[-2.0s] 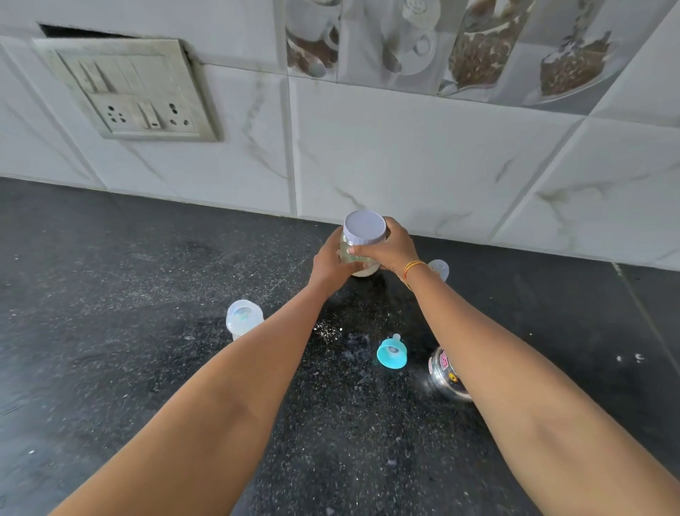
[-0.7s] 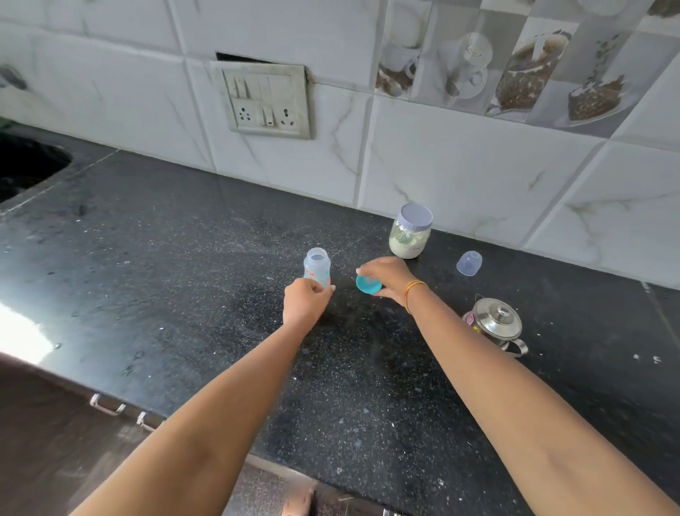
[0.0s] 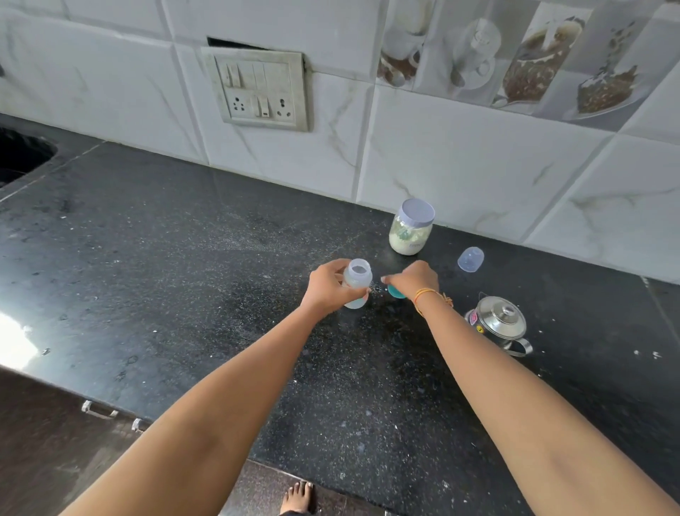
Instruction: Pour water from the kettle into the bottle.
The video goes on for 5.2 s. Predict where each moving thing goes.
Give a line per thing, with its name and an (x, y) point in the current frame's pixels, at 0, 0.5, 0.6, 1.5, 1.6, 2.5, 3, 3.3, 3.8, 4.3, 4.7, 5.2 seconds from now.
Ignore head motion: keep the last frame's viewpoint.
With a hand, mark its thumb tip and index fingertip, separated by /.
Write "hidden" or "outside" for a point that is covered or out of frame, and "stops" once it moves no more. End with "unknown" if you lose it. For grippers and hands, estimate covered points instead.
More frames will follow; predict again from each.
patterned baby bottle: (357, 284) (400, 312) (409, 314) (414, 315) stops
bottle nipple with turquoise ring: (395, 289) (419, 303) hidden hidden hidden hidden hidden hidden hidden hidden hidden hidden
small steel kettle: (497, 325) (497, 325) (497, 325) (477, 314) (478, 310) (477, 293) (474, 292) (476, 290) (476, 287) (471, 288) (466, 288) (465, 286)
left hand: (368, 292)/(358, 269) (411, 324)/(404, 296) (420, 328)/(411, 299) (435, 325)/(420, 298) (434, 327)/(421, 298) (431, 328)/(422, 300) (427, 324)/(421, 298) stops
right hand: (381, 278)/(406, 277) (436, 288)/(434, 278) (479, 288)/(473, 288) (496, 296)/(500, 314) (486, 286)/(505, 307) (463, 273)/(502, 277) (458, 273)/(496, 276) (457, 271)/(495, 273) (458, 268)/(492, 273) (448, 272)/(485, 272) (445, 273)/(480, 274) (444, 268)/(456, 262)

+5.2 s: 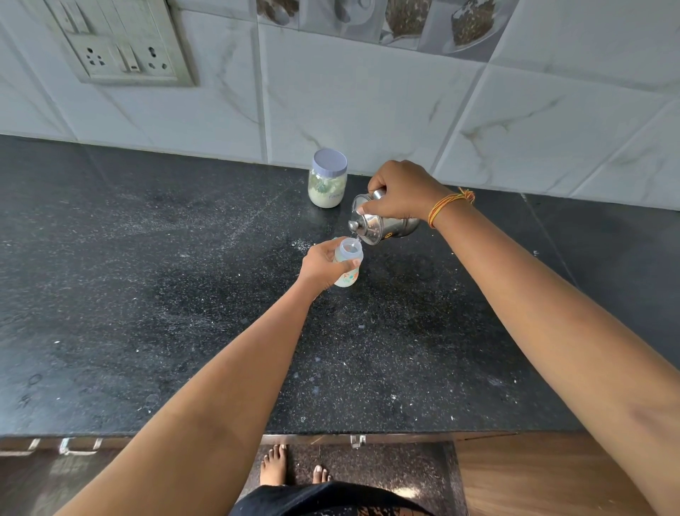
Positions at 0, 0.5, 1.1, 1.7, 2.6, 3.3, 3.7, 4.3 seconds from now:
small steel kettle: (382, 220) (376, 220) (373, 220) (374, 220) (371, 219) stops
right hand: (361, 208)/(372, 201) (356, 211)/(373, 207) (354, 217)/(382, 205) (353, 217)/(375, 198) (350, 211)/(357, 200) (350, 217)/(367, 208) (349, 209)/(355, 198) (345, 209)/(348, 190)

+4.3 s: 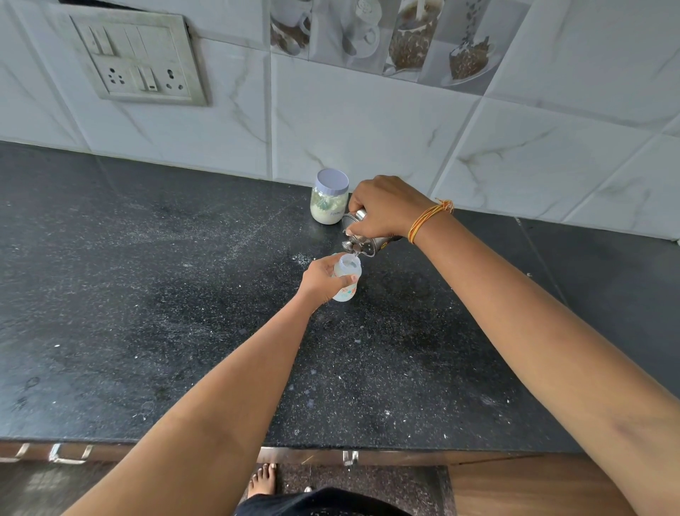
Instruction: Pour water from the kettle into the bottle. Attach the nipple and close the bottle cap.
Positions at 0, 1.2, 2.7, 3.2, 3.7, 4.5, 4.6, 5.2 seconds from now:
patterned baby bottle: (346, 278) (345, 277) (303, 267) (303, 268) (304, 271) stops
bottle nipple with turquoise ring: hidden hidden (332, 234) (307, 236) (308, 249) (301, 249) (303, 249) (306, 253)
small steel kettle: (368, 238) (389, 274) (399, 269) stops
left hand: (354, 280)/(345, 258) (353, 282)/(346, 259) (311, 269)/(303, 246) (310, 268)/(304, 252) (310, 267)/(306, 245) (311, 271)/(304, 247) (314, 273)/(303, 250) (313, 282)/(303, 259)
right hand: (346, 226)/(349, 208) (409, 261)/(409, 263) (328, 231)/(331, 229) (296, 245)/(305, 225) (299, 260)/(302, 234) (281, 255)/(305, 237) (295, 269)/(291, 239) (311, 270)/(300, 240)

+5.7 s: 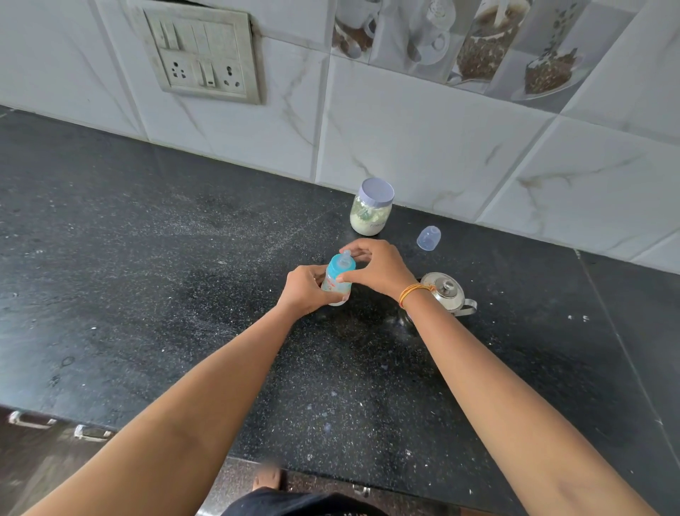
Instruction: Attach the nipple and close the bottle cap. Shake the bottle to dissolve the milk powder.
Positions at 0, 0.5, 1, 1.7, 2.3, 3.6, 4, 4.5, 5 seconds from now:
patterned baby bottle: (337, 287) (337, 287) (337, 285) (335, 286) (334, 287) (394, 267) (452, 232) (439, 257) (481, 223)
bottle nipple with turquoise ring: (341, 266) (342, 266) (342, 264) (340, 265) (339, 267) (435, 228) (511, 199) (490, 215) (559, 190)
left hand: (344, 297)/(337, 275) (345, 296)/(337, 275) (347, 294)/(336, 271) (334, 286)/(330, 294) (347, 291)/(343, 281) (345, 297)/(341, 267) (372, 207)/(376, 167) (421, 176)/(444, 139) (415, 193)/(434, 148)
right hand: (340, 280)/(341, 251) (339, 282)/(345, 244) (338, 275)/(346, 247) (320, 266)/(337, 250) (324, 281)/(337, 255) (414, 230)/(435, 223) (468, 202)/(472, 203) (473, 209)/(494, 204) (479, 201)/(514, 192)

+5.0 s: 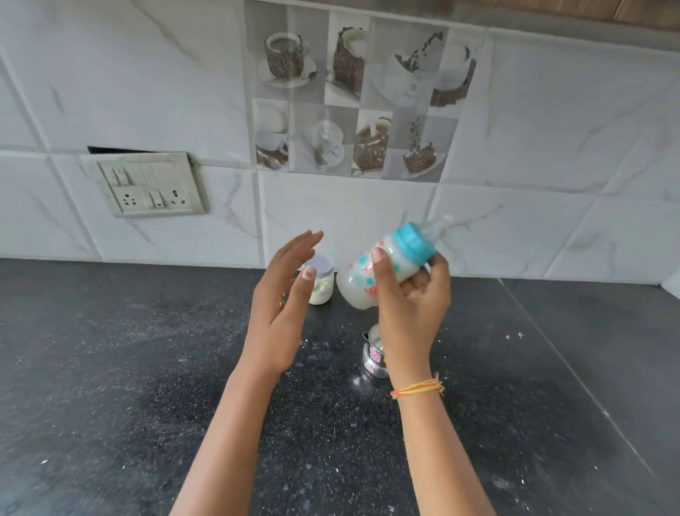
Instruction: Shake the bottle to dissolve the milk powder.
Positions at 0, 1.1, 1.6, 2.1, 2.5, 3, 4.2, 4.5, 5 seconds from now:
patterned baby bottle: (374, 275) (326, 285) (333, 291) (315, 316) (310, 333) (305, 325) (358, 271) (400, 227) (345, 266)
bottle nipple with turquoise ring: (414, 243) (326, 256) (335, 266) (320, 285) (315, 301) (304, 287) (384, 221) (454, 212) (368, 229)
clear plastic bottle cap: hidden hidden (360, 288) (328, 257) (320, 285) (305, 270) (393, 197) (484, 205) (375, 209)
left hand: (312, 265)/(322, 232) (336, 263)/(328, 252) (345, 274)/(335, 263) (335, 299)/(322, 278) (335, 314)/(311, 279) (318, 300)/(290, 264) (292, 243)/(284, 214) (311, 263)/(303, 222) (309, 243)/(316, 206)
right hand: (365, 260)/(391, 249) (362, 284)/(358, 279) (356, 288)/(361, 278) (320, 271)/(315, 244) (311, 306)/(314, 286) (305, 308)/(316, 283) (342, 252)/(348, 242) (378, 222)/(400, 215) (333, 239)/(361, 231)

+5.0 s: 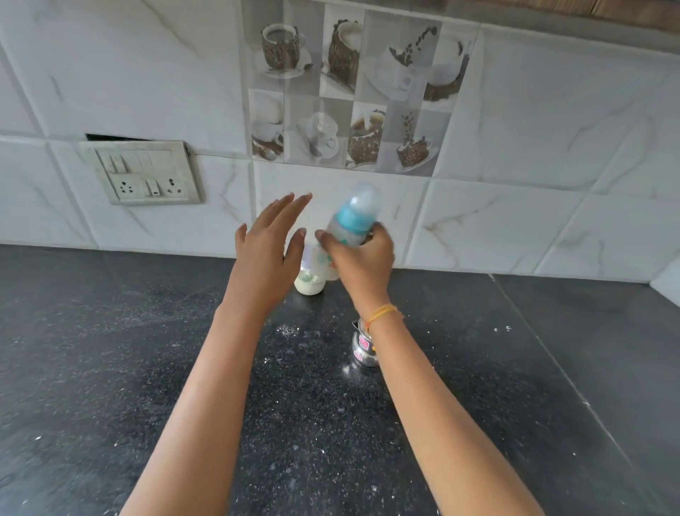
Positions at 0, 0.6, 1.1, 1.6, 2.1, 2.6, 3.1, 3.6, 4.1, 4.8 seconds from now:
patterned baby bottle: (331, 253) (350, 238) (348, 251) (319, 281) (308, 327) (318, 298) (326, 270) (367, 231) (344, 267) (363, 237)
bottle nipple with turquoise ring: (355, 218) (392, 214) (384, 217) (332, 239) (314, 288) (339, 261) (363, 240) (418, 226) (363, 224) (407, 218)
clear plastic bottle cap: (363, 200) (415, 204) (403, 201) (337, 222) (316, 270) (347, 245) (384, 229) (451, 224) (371, 207) (432, 207)
left hand: (297, 231)/(305, 195) (285, 236)/(287, 204) (283, 237)/(279, 198) (290, 238)/(291, 204) (303, 238)/(299, 200) (303, 244)/(302, 210) (296, 233)/(297, 203) (294, 233)/(294, 206) (301, 230)/(303, 207) (300, 231)/(305, 208)
right hand: (320, 227)/(348, 220) (331, 230)/(364, 221) (342, 223)/(364, 222) (313, 236)/(330, 241) (304, 270)/(321, 270) (328, 253)/(340, 260) (328, 234)/(341, 239) (352, 223)/(368, 222) (343, 227)/(355, 231) (358, 215)/(383, 213)

